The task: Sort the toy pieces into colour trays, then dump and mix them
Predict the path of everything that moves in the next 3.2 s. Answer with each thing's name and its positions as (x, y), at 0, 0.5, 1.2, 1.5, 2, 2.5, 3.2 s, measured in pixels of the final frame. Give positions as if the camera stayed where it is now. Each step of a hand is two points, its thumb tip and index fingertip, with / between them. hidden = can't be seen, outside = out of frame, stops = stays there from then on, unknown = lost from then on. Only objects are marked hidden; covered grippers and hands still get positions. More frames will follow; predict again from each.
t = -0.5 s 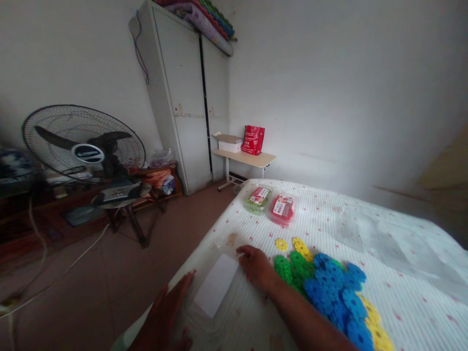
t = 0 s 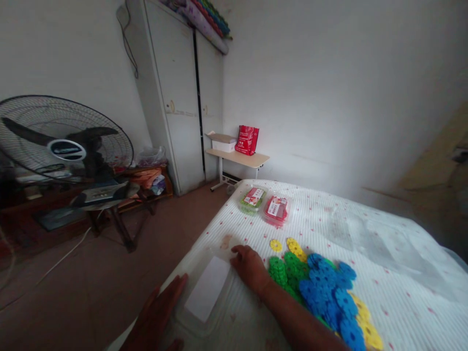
clear plastic lid with label: (276, 207) (276, 207) (288, 212) (296, 211) (281, 241) (272, 241) (281, 245)
clear plastic tray: (276, 214) (276, 214) (276, 214) (276, 214) (276, 214) (290, 216) (360, 269)
bunch of red toy pieces: (276, 211) (276, 211) (276, 211) (276, 211) (276, 211) (289, 213) (350, 270)
right hand: (236, 260)/(232, 252) (287, 216)/(289, 217) (299, 216)/(298, 217) (309, 216)/(311, 222) (303, 218)/(299, 224) (300, 222)/(297, 220) (397, 295)/(377, 264)

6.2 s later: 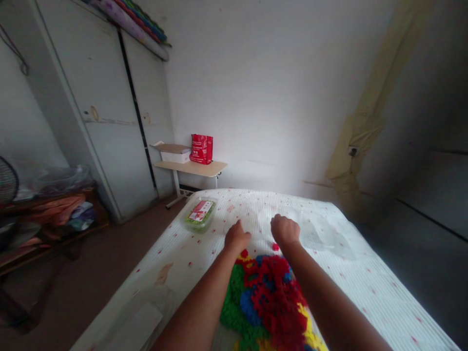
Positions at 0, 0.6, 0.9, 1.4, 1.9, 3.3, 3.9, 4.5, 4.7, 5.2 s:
clear plastic lid with label: (200, 211) (200, 211) (200, 211) (200, 211) (200, 211) (264, 279) (259, 283) (254, 283) (254, 289) (253, 285)
clear plastic tray: (247, 226) (252, 223) (253, 222) (253, 222) (258, 223) stops
clear plastic tray: (200, 217) (200, 217) (200, 217) (200, 217) (200, 217) (262, 309) (247, 297) (242, 297) (240, 299) (235, 295)
bunch of lime green toy pieces: (199, 216) (199, 216) (199, 216) (199, 216) (199, 216) (268, 315) (246, 299) (242, 300) (238, 301) (234, 296)
left hand: (248, 230)/(242, 222) (252, 225)/(247, 219) (252, 223)/(249, 218) (249, 223)/(246, 218) (236, 212)/(229, 200) (243, 294)/(239, 250) (249, 298)/(236, 274) (241, 296)/(227, 272) (235, 297)/(229, 282) (231, 295)/(225, 276)
right hand: (275, 221)/(276, 223) (329, 233)/(333, 227) (332, 238)/(332, 230) (328, 236)/(326, 228) (327, 222)/(328, 212) (317, 318)/(312, 315) (286, 341)/(287, 330) (287, 334)/(294, 349) (288, 334)/(292, 348) (278, 320)/(267, 302)

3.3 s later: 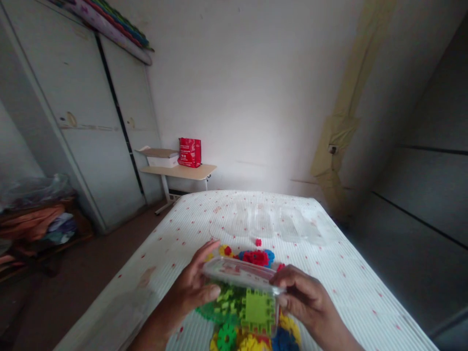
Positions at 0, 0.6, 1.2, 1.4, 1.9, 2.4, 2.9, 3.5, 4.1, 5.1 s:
clear plastic lid with label: (243, 273) (239, 277) (233, 278) (234, 283) (232, 279) (232, 273) (240, 276) (278, 262) (278, 257) (287, 259)
clear plastic tray: (240, 300) (227, 291) (223, 292) (223, 295) (219, 292) (219, 293) (224, 296) (228, 297) (245, 281) (254, 265)
bunch of lime green toy pieces: (245, 305) (226, 293) (222, 294) (221, 297) (217, 294) (218, 294) (225, 298) (230, 298) (246, 286) (256, 293)
left hand: (215, 285)/(217, 247) (223, 289)/(216, 270) (215, 288)/(206, 268) (211, 291)/(209, 278) (210, 290)/(206, 274) (209, 292)/(210, 279) (211, 296)/(215, 284) (210, 296)/(208, 284) (240, 270)/(224, 246) (256, 275)/(235, 232)
right hand: (280, 299)/(276, 298) (254, 323)/(256, 313) (253, 316)/(257, 328) (253, 316)/(256, 327) (250, 306)/(240, 291) (244, 305)/(239, 294) (252, 301)/(242, 279) (278, 276)/(273, 272) (281, 272)/(280, 277) (284, 270)/(280, 266)

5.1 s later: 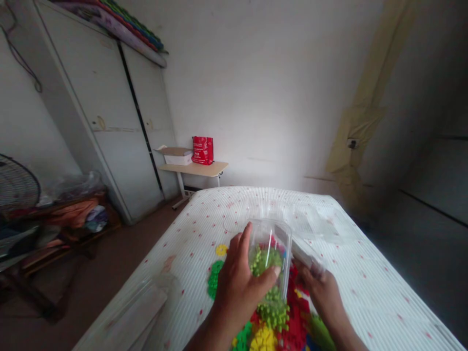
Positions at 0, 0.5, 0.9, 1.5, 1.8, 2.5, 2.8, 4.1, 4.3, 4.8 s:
clear plastic lid with label: (301, 254) (301, 247) (298, 247) (269, 224) (234, 215) (230, 213) (238, 207) (291, 209) (282, 210) (201, 254)
clear plastic tray: (268, 258) (248, 243) (206, 221) (190, 217) (188, 220) (183, 226) (191, 221) (229, 216) stops
left hand: (271, 267)/(249, 226) (242, 235)/(230, 218) (194, 213)/(206, 211) (181, 214)/(190, 219) unknown
right hand: (299, 265)/(294, 261) (301, 264)/(295, 267) (300, 265)/(295, 272) (268, 241)/(268, 252) (237, 227)/(237, 235) (232, 222)/(230, 229) (243, 213)/(240, 220) (295, 217)/(290, 226) (288, 221)/(283, 231) (189, 290)/(187, 295)

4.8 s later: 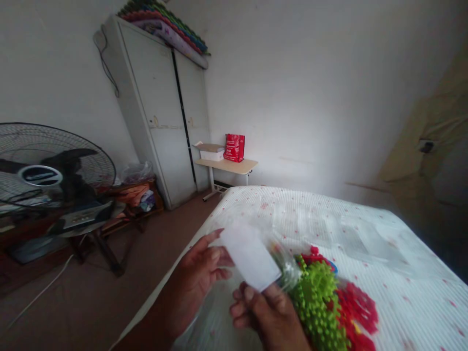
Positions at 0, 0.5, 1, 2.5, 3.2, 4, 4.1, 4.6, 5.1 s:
clear plastic lid with label: (250, 255) (181, 305) (184, 318) (187, 302) (190, 300) stops
bunch of red toy pieces: (355, 312) (355, 312) (355, 312) (355, 312) outside (344, 338) (340, 334) (305, 313) (297, 317)
bunch of lime green toy pieces: (319, 302) (319, 302) (319, 302) (319, 302) (318, 300) (309, 284) (306, 280) (282, 272) (274, 265)
pile of blue, green and yellow toy discs: (272, 296) (272, 296) (272, 296) (272, 296) outside (298, 335) (295, 334) (314, 322) (306, 318)
right hand: (245, 293)/(238, 295) (187, 319)/(200, 301) (202, 309)/(211, 319) (225, 315)/(232, 293) unknown

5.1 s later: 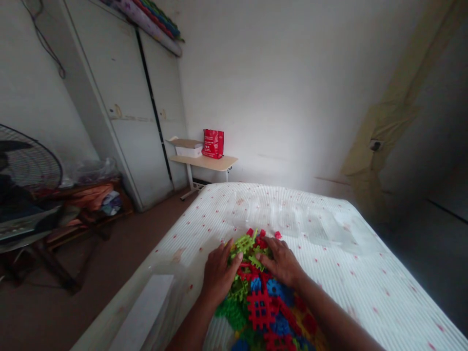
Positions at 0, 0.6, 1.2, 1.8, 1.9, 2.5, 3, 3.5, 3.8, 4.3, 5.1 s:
bunch of red toy pieces: (263, 305) (259, 313) (295, 330) (302, 329) (300, 330) (294, 279) (300, 267) (273, 252) (290, 270) (272, 259) (278, 282)
bunch of lime green toy pieces: (245, 258) (241, 272) (288, 295) (284, 318) (282, 318) (279, 310) (284, 283) (272, 290) (266, 293) (266, 296) (273, 307)
pile of blue, green and yellow toy discs: (273, 304) (270, 313) (284, 344) (273, 281) (271, 282) (269, 303) (279, 336) (284, 328) (282, 329) (286, 341) (290, 339)
left hand: (238, 256)/(235, 242) (242, 255)/(237, 237) (292, 263)/(281, 244) outside/(251, 295) outside/(246, 310) (269, 347)/(264, 290) (295, 304)/(274, 258) (250, 267)/(247, 258) (242, 274)/(233, 251) (259, 267)/(254, 257) (265, 255)/(276, 255)
right hand: (258, 256)/(261, 238) (247, 254)/(245, 241) (302, 257)/(299, 259) outside/(353, 310) outside/(354, 323) (291, 332)/(293, 286) (299, 290)/(295, 269) (281, 269)/(274, 242) (309, 271)/(309, 260) (274, 276)/(276, 252) (275, 275)/(271, 243)

